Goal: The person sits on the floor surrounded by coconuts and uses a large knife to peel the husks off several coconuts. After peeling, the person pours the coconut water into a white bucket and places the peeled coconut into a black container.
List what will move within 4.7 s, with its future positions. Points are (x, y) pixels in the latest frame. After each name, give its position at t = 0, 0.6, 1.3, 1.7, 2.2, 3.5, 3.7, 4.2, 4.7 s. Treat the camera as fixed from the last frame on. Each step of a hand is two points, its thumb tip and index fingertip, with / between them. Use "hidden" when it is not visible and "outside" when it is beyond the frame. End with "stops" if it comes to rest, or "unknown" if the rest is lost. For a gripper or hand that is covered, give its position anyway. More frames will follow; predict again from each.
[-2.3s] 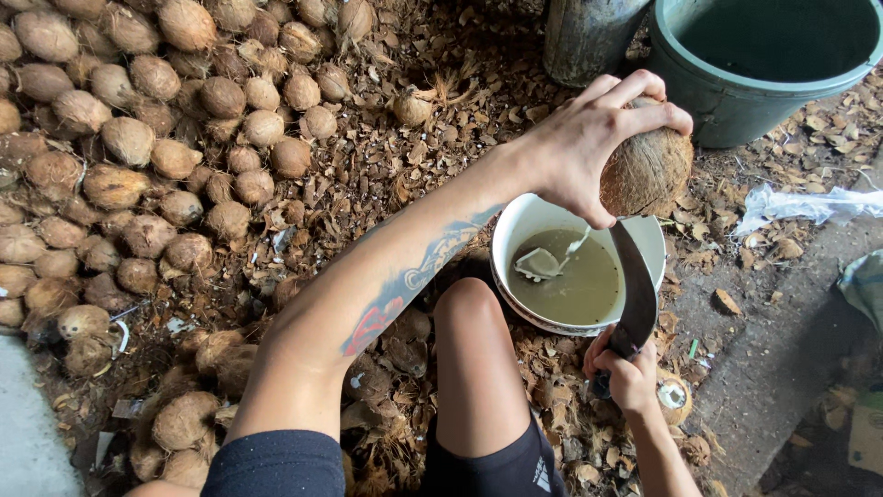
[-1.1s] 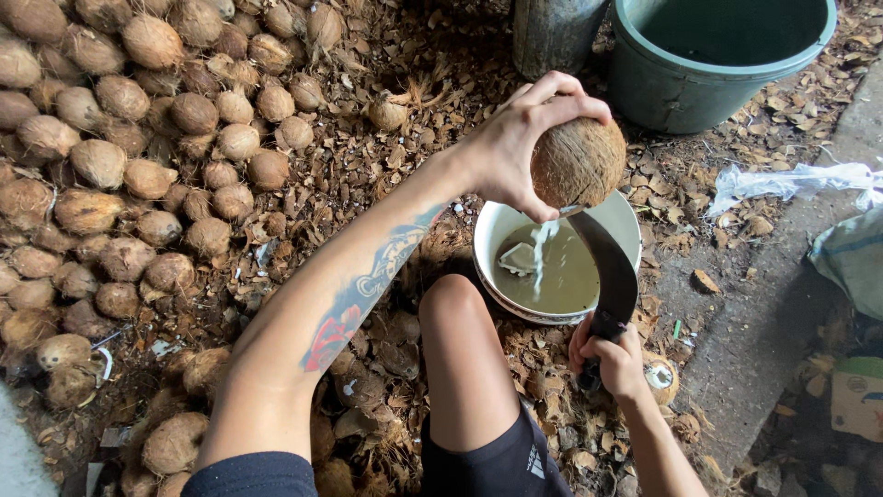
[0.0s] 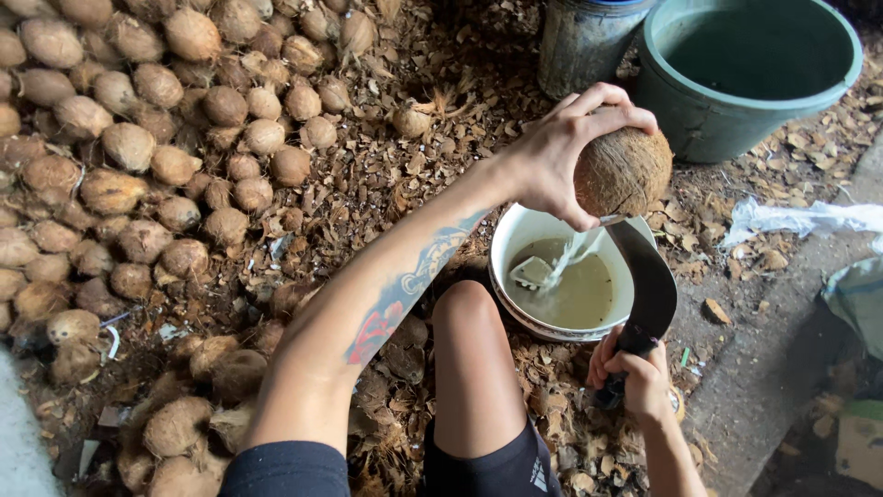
cracked brown coconut: (622, 168) (397, 190) (261, 439) (289, 458) (286, 460) (312, 462) (311, 465) (304, 469) (321, 462)
large curved black knife: (651, 301) (622, 274) (314, 407) (326, 447) (340, 476) (356, 455) (343, 458) (359, 457) (359, 472)
left hand: (595, 229)/(650, 135) (362, 193)/(387, 176) (281, 468)/(226, 447) (251, 466)/(285, 453) (252, 463)/(286, 450) (273, 462)/(297, 450) (267, 469)/(299, 447) (265, 473)/(287, 470) (287, 459)/(298, 449)
right hand: (607, 372)/(609, 369) (590, 336)/(597, 339) (337, 496)/(348, 494) (370, 493)/outside outside (392, 496)/outside outside (383, 495)/outside outside

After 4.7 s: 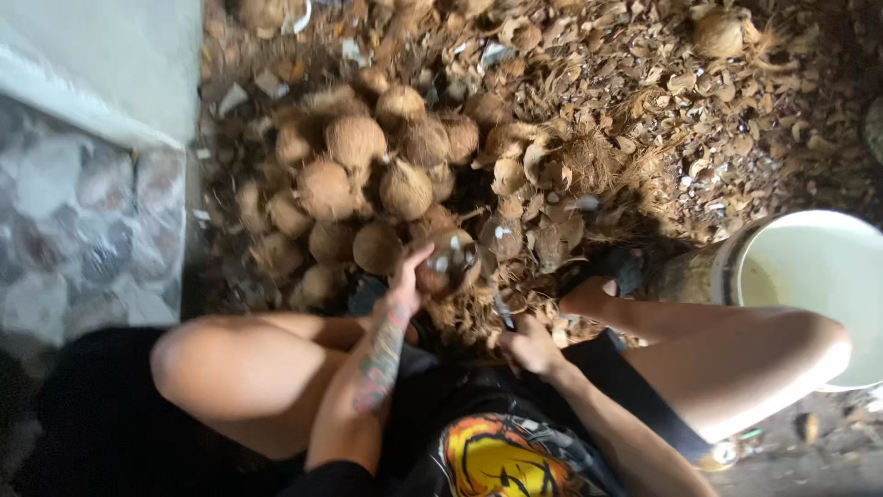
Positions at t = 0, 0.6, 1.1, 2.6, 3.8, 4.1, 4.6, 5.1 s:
cracked brown coconut: (447, 264) (442, 264) (435, 247) (440, 246) (436, 256) (442, 264) (439, 234) (437, 251)
large curved black knife: (499, 301) (504, 302) (502, 292) (650, 314) (659, 425) (488, 294) (514, 276) (486, 285)
left hand: (432, 240)/(428, 238) (423, 246)/(430, 249) (407, 231)/(419, 234) (412, 233)/(436, 228) (411, 237)/(431, 243) (406, 232)/(429, 246) (392, 235)/(439, 222) (398, 230)/(423, 232)
right hand: (500, 345)/(503, 345) (498, 342)/(512, 372) (500, 330)/(506, 337) (539, 340)/(540, 349) (526, 346)/(531, 351) (496, 350)/(508, 375) (475, 339)/(484, 345) (488, 346)/(493, 355)

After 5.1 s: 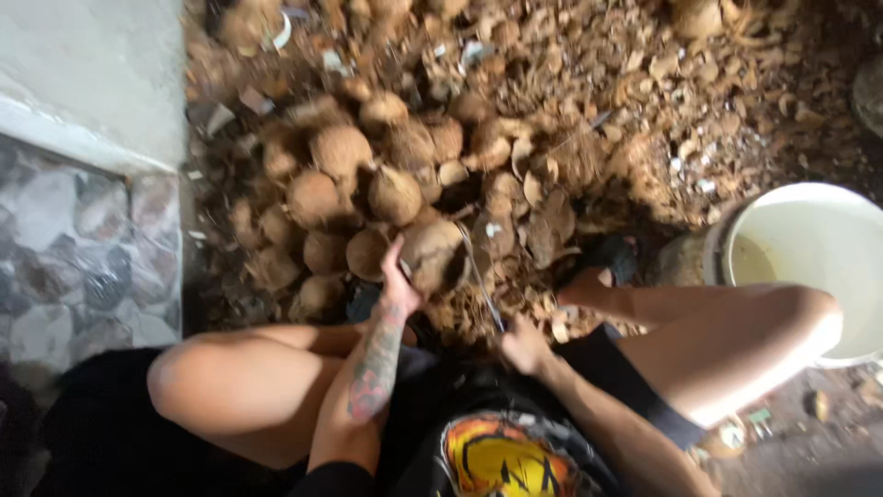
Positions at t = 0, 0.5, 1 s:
cracked brown coconut: (433, 257) (429, 238) (434, 248)
large curved black knife: (483, 287) (506, 283) (504, 332)
left hand: (393, 239)/(419, 239) (378, 233)/(427, 218) (395, 238)/(419, 234)

